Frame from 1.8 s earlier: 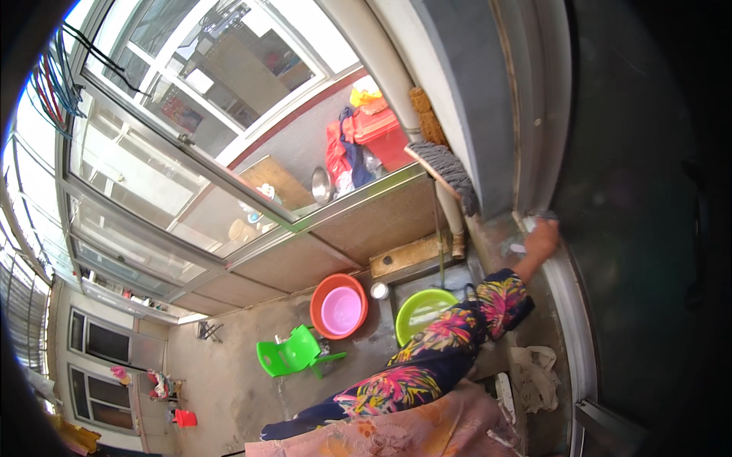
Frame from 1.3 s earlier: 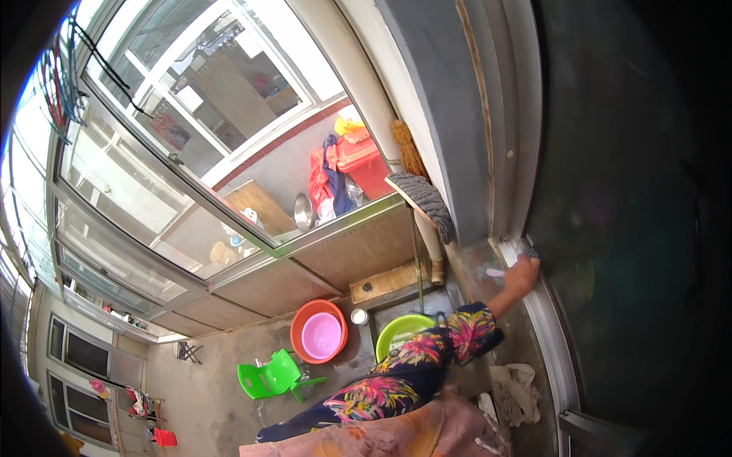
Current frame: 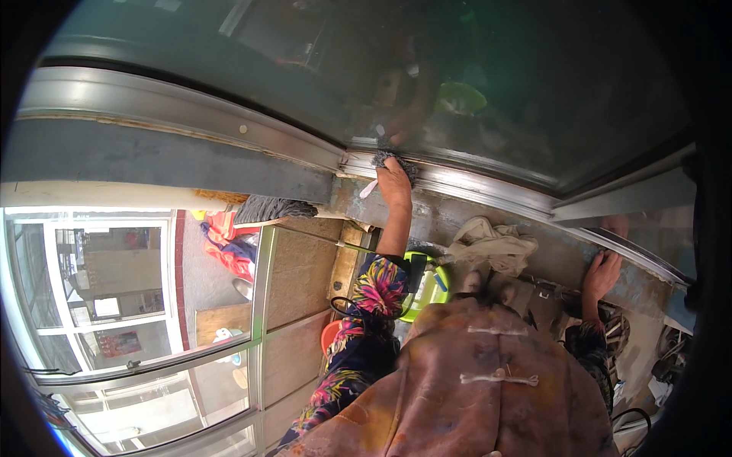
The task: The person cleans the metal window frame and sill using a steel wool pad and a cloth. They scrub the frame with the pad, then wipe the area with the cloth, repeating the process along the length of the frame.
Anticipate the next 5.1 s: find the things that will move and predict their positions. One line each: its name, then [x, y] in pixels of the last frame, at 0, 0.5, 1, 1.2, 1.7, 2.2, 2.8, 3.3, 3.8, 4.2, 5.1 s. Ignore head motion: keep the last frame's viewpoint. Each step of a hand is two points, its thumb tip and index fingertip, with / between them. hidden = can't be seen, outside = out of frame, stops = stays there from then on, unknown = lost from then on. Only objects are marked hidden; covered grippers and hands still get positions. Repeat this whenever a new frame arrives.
steel wool pad: [395, 165] [399, 161] [379, 161] [361, 157] [392, 161] [393, 160] [425, 169] [463, 175] [496, 176] [491, 175] [525, 189]
left hand: [381, 154]/[384, 164] [387, 154]/[389, 160] [364, 154]/[373, 163] [357, 150]/[366, 160] [391, 156]/[392, 165] [395, 157]/[392, 166] [417, 161]/[413, 163] [461, 170]/[448, 174] [490, 170]/[474, 175] [501, 174]/[484, 179] [529, 186]/[516, 183]
right hand: [604, 251]/[609, 253] [604, 251]/[608, 253] [604, 253]/[608, 255] [604, 253]/[609, 255] [604, 253]/[608, 255] [604, 253]/[608, 255] [604, 254]/[608, 255] [602, 254]/[606, 255] [615, 272]/[617, 274] [644, 281]/[644, 283] [645, 281]/[646, 283]

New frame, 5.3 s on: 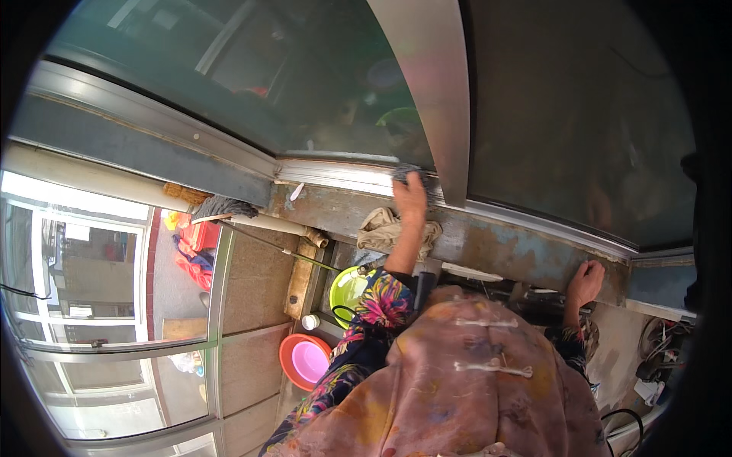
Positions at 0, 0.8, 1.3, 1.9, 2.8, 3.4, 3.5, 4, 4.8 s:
steel wool pad: [408, 175] [407, 168] [419, 169] [414, 164] [399, 164] [379, 163] [395, 163] [361, 163] [367, 163]
left hand: [412, 172]/[410, 173] [401, 162]/[400, 171] [415, 165]/[408, 165] [418, 167]/[405, 167] [407, 163]/[398, 170] [378, 160]/[374, 170] [391, 162]/[386, 169] [360, 160]/[359, 169] [367, 161]/[365, 168]
right hand: [588, 262]/[591, 264] [589, 249]/[590, 253] [590, 257]/[591, 260] [591, 251]/[592, 257] [591, 253]/[593, 257] [558, 239]/[569, 240] [552, 236]/[564, 239] [558, 235]/[574, 238] [552, 235]/[564, 234]

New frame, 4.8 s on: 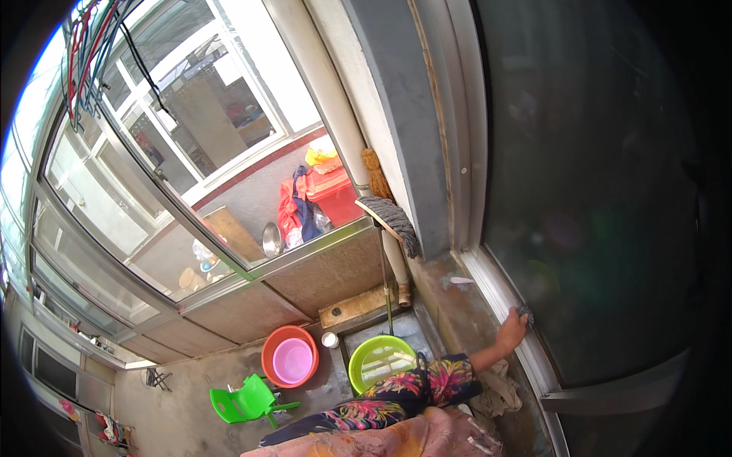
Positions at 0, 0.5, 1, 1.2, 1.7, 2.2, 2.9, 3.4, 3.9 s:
steel wool pad: [523, 314] [509, 301] [503, 296] [494, 282] [485, 264] [476, 255] stops
left hand: [525, 314]/[516, 315] [512, 296]/[503, 296] [506, 290]/[499, 289] [499, 278]/[493, 278] [489, 261]/[484, 262] [477, 249]/[471, 251] [482, 251]/[478, 256] [476, 248]/[473, 255] [478, 250]/[472, 257]

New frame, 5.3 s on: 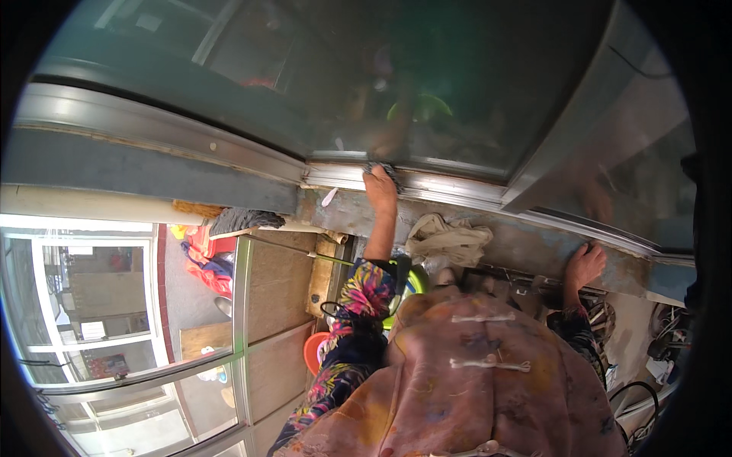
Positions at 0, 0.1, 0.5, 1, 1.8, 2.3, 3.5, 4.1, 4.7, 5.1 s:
steel wool pad: [384, 173] [360, 170] [403, 168] [424, 170] [472, 178] [462, 177] [408, 171] [352, 167] [337, 167] [346, 167]
left hand: [368, 165]/[369, 172] [357, 161]/[361, 170] [395, 161]/[394, 168] [424, 163]/[419, 168] [474, 174]/[458, 174] [465, 176]/[451, 176] [405, 167]/[398, 173] [346, 164]/[343, 171] [333, 165]/[337, 171] [337, 164]/[338, 170]
right hand: [587, 244]/[595, 242] [587, 244]/[595, 241] [592, 242]/[596, 239] [597, 248]/[602, 246] stops

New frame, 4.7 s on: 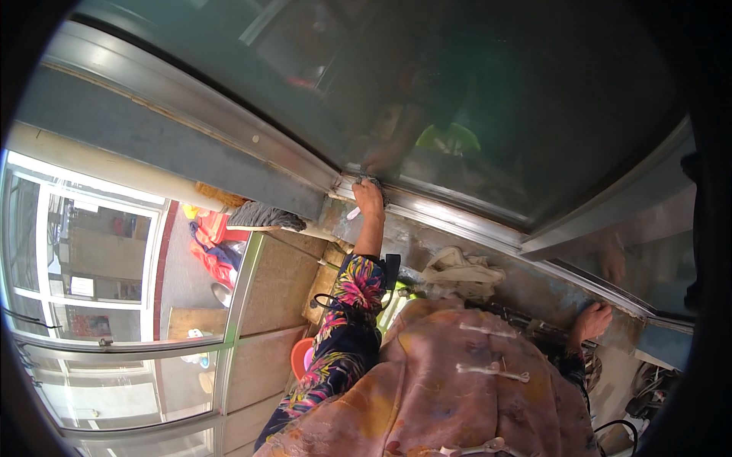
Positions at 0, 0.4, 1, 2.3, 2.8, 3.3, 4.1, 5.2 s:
steel wool pad: [368, 183] [376, 185] [353, 183] [367, 187] [365, 187] [364, 185] [411, 197] [487, 215]
left hand: [365, 180]/[367, 186] [368, 180]/[368, 185] [350, 177]/[352, 181] [360, 180]/[360, 185] [358, 180]/[360, 186] [357, 178]/[359, 185] [401, 190]/[397, 197] [483, 210]/[473, 214]

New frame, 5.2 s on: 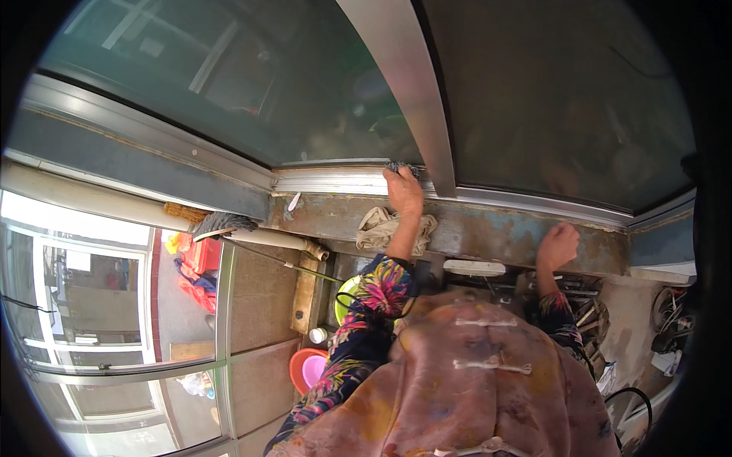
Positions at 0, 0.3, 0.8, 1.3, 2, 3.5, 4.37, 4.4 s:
steel wool pad: [404, 171] [387, 171] [411, 174] [410, 175] [363, 176] [329, 171] [289, 176] [300, 176]
left hand: [397, 167]/[391, 174] [383, 163]/[378, 171] [407, 167]/[397, 172] [410, 170]/[398, 177] [364, 170]/[355, 177] [325, 167]/[323, 176] [286, 168]/[288, 177] [297, 168]/[297, 176]

